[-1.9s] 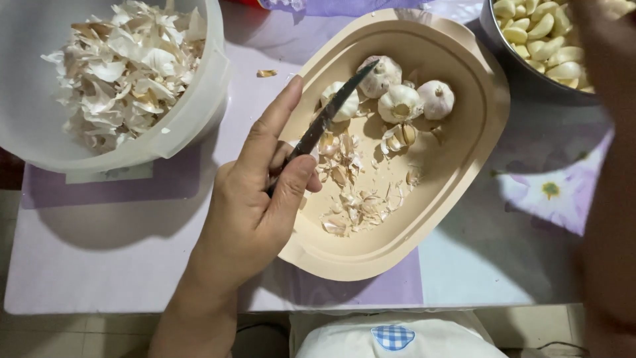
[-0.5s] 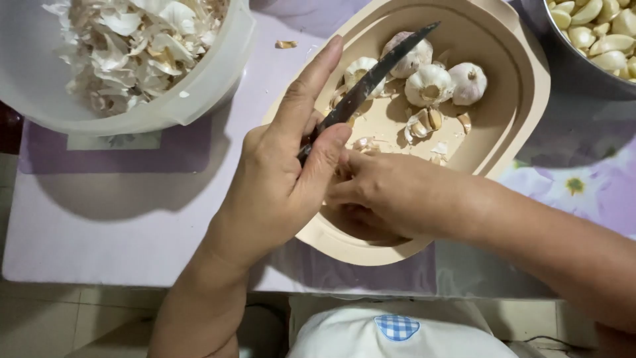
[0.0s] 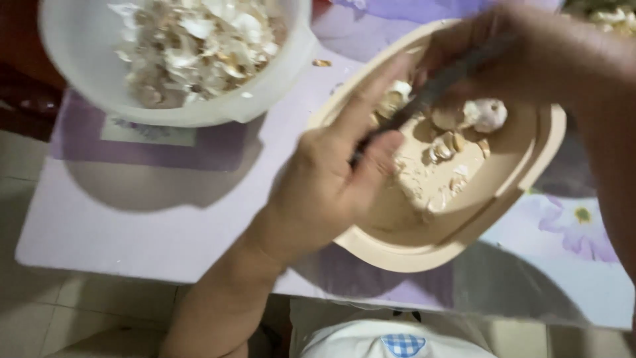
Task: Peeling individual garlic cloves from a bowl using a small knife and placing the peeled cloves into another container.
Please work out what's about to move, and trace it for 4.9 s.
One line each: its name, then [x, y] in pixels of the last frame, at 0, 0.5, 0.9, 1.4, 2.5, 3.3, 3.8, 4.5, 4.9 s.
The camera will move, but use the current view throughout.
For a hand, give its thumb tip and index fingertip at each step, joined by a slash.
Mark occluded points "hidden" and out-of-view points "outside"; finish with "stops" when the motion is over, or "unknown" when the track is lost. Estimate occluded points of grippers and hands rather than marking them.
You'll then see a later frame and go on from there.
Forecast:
small dark-bladed knife: [412, 105] [409, 106] [392, 112] [397, 91] [510, 105] [500, 111] [484, 121] [490, 114] [465, 91]
handful of papery garlic skins: [323, 88] outside hidden hidden hidden hidden hidden hidden hidden
slender garlic clove: hidden hidden hidden hidden [472, 96] [481, 103] [461, 120] [455, 124] [451, 127]
left hand: [397, 141]/[399, 62] [390, 145]/[392, 54] [378, 155]/[368, 53] [381, 143]/[365, 46] [493, 129]/[505, 87] [479, 136]/[493, 89] [465, 141]/[473, 100] [477, 146]/[482, 103] [443, 134]/[459, 80]
right hand: [449, 108]/[431, 97] [226, 43]/[217, 42] [212, 55]/[201, 61] [347, 61]/[343, 58] [486, 98]/[461, 83] [502, 118]/[479, 87] [465, 135]/[465, 107] [482, 131]/[473, 110] [458, 148]/[459, 131]

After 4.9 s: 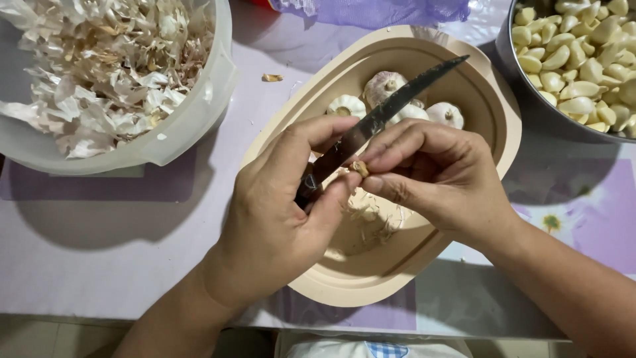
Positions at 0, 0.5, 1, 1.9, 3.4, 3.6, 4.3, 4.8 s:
small dark-bladed knife: [363, 132] [386, 157] [392, 166] [372, 128] [416, 160] [410, 158] [394, 153] [353, 114]
slender garlic clove: [359, 169] hidden hidden [390, 134] hidden hidden [397, 156] [393, 155]
left hand: [349, 178]/[351, 123] [340, 187]/[353, 131] [332, 201]/[360, 143] [366, 171]/[364, 123] [382, 197]/[401, 147] [377, 192]/[399, 143] [368, 181]/[389, 141] [332, 159]/[352, 110]
right hand: [372, 188]/[374, 168] [371, 193]/[358, 157] [363, 209]/[358, 181] [400, 144]/[393, 129] [418, 159]/[400, 129] [418, 158]/[399, 129] [407, 159]/[389, 131] [400, 164]/[390, 133]

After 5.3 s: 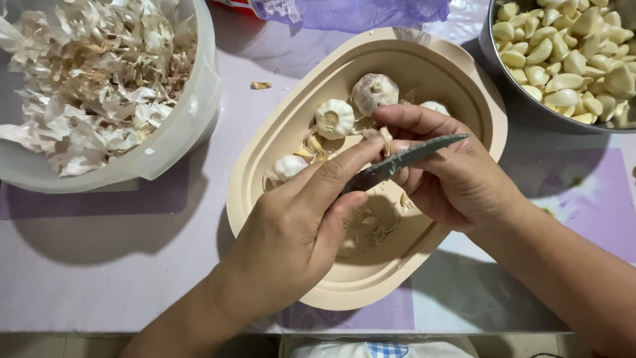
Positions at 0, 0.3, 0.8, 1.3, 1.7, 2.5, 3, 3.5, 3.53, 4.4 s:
small dark-bladed knife: [388, 168] [392, 166] [392, 161] [330, 121] [369, 161] [366, 159] [371, 157] [325, 121] [323, 118] [367, 169]
slender garlic clove: [387, 141] [385, 138] [385, 139] [383, 150] [374, 152] hidden hidden [382, 150] stops
left hand: [358, 199]/[375, 139] [359, 201]/[381, 151] [342, 202]/[375, 152] [313, 160]/[325, 109] [342, 191]/[357, 144] [340, 188]/[364, 144] [345, 191]/[370, 150] [305, 169]/[321, 119] [300, 165]/[315, 115] [345, 200]/[366, 144]
right hand: [398, 146]/[381, 115] [398, 150]/[377, 119] [399, 154]/[381, 119] [390, 159]/[378, 132] [395, 150]/[382, 125] [392, 155]/[380, 138] [388, 157]/[382, 129] [390, 171]/[384, 125] [391, 170]/[384, 124] [394, 161]/[393, 115]

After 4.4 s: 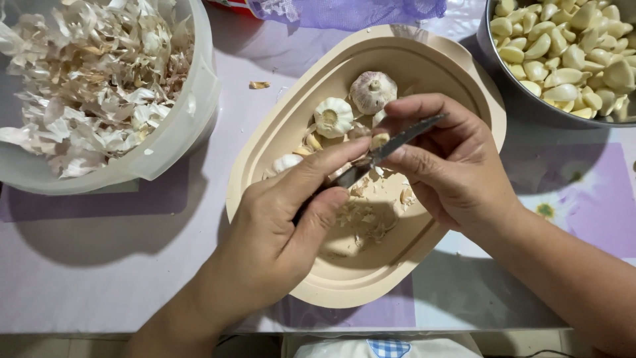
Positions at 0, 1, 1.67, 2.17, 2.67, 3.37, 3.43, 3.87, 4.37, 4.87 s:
small dark-bladed knife: [366, 165] [388, 165] [377, 156] [341, 129] [344, 137] [333, 151] [332, 150] [348, 162] [365, 175] [376, 174]
slender garlic clove: [379, 143] hidden [396, 145] [415, 107] hidden hidden hidden hidden hidden hidden
plump garlic clove: [322, 160] [322, 160] [322, 160] [322, 160] hidden hidden hidden [361, 160] [361, 154] [369, 154]
left hand: [344, 196]/[364, 140] [355, 204]/[380, 151] [346, 199]/[375, 146] [312, 179]/[334, 118] [316, 172]/[339, 128] [314, 177]/[333, 129] [313, 179]/[330, 129] [324, 192]/[344, 144] [344, 201]/[352, 145] [347, 203]/[359, 148]
right hand: [393, 157]/[392, 112] [392, 170]/[435, 87] [396, 160]/[424, 84] [435, 115]/[441, 62] unknown

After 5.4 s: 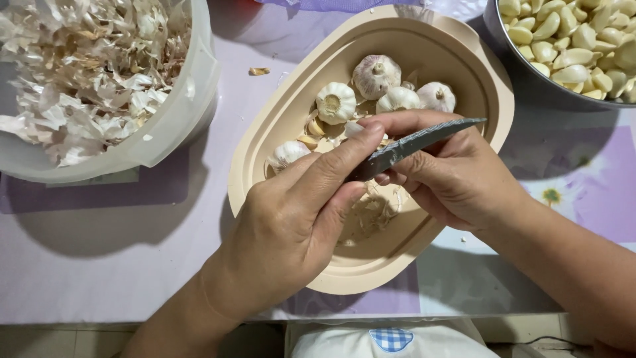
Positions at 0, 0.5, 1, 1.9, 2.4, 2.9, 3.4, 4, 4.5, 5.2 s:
small dark-bladed knife: [388, 157] [380, 146] [376, 146] [371, 140] [305, 90] [389, 160] [393, 155] [364, 133] [339, 116] [380, 150]
plump garlic clove: [384, 142] [380, 148] [377, 153] [381, 161] [390, 142] [394, 133] [394, 133] [394, 140] [392, 118] [388, 133]
left hand: [359, 190]/[373, 132] [354, 182]/[370, 130] [351, 180]/[370, 129] [354, 175]/[376, 119] [300, 140]/[302, 80] [360, 190]/[376, 127] [358, 185]/[380, 139] [345, 179]/[365, 120] [323, 153]/[333, 90] [355, 182]/[369, 120]
right hand: [395, 156]/[365, 126] [391, 155]/[368, 126] [393, 152]/[373, 126] [385, 173]/[369, 132] [403, 154]/[385, 123] [411, 151]/[386, 112] [404, 149]/[378, 114] [398, 145]/[389, 121] [401, 136]/[384, 87] [391, 147]/[386, 115]

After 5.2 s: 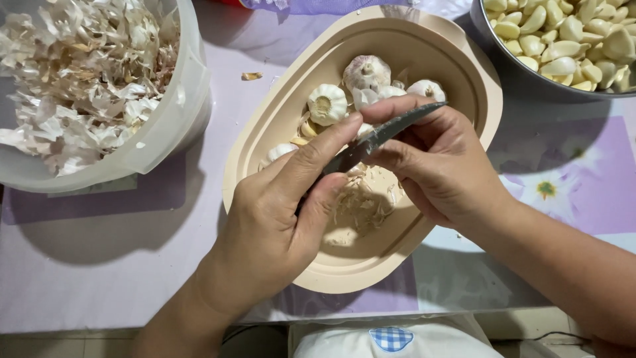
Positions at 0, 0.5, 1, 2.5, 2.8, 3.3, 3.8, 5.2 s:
small dark-bladed knife: [362, 149] [365, 150] [360, 148] [343, 128] [328, 109] [296, 97] [335, 131] [374, 146]
plump garlic clove: [366, 132] [366, 134] [366, 137] [367, 147] [367, 145] [369, 135] [365, 132] [371, 124]
left hand: [339, 182]/[349, 121] [341, 179]/[351, 131] [337, 182]/[356, 135] [325, 168]/[336, 115] [313, 158]/[319, 105] [287, 153]/[286, 93] [318, 167]/[327, 117] [343, 185]/[357, 134]
right hand: [376, 147]/[370, 115] [391, 152]/[367, 118] [381, 144]/[375, 116] [373, 164]/[367, 110] [375, 162]/[366, 113] [383, 149]/[369, 111] stops

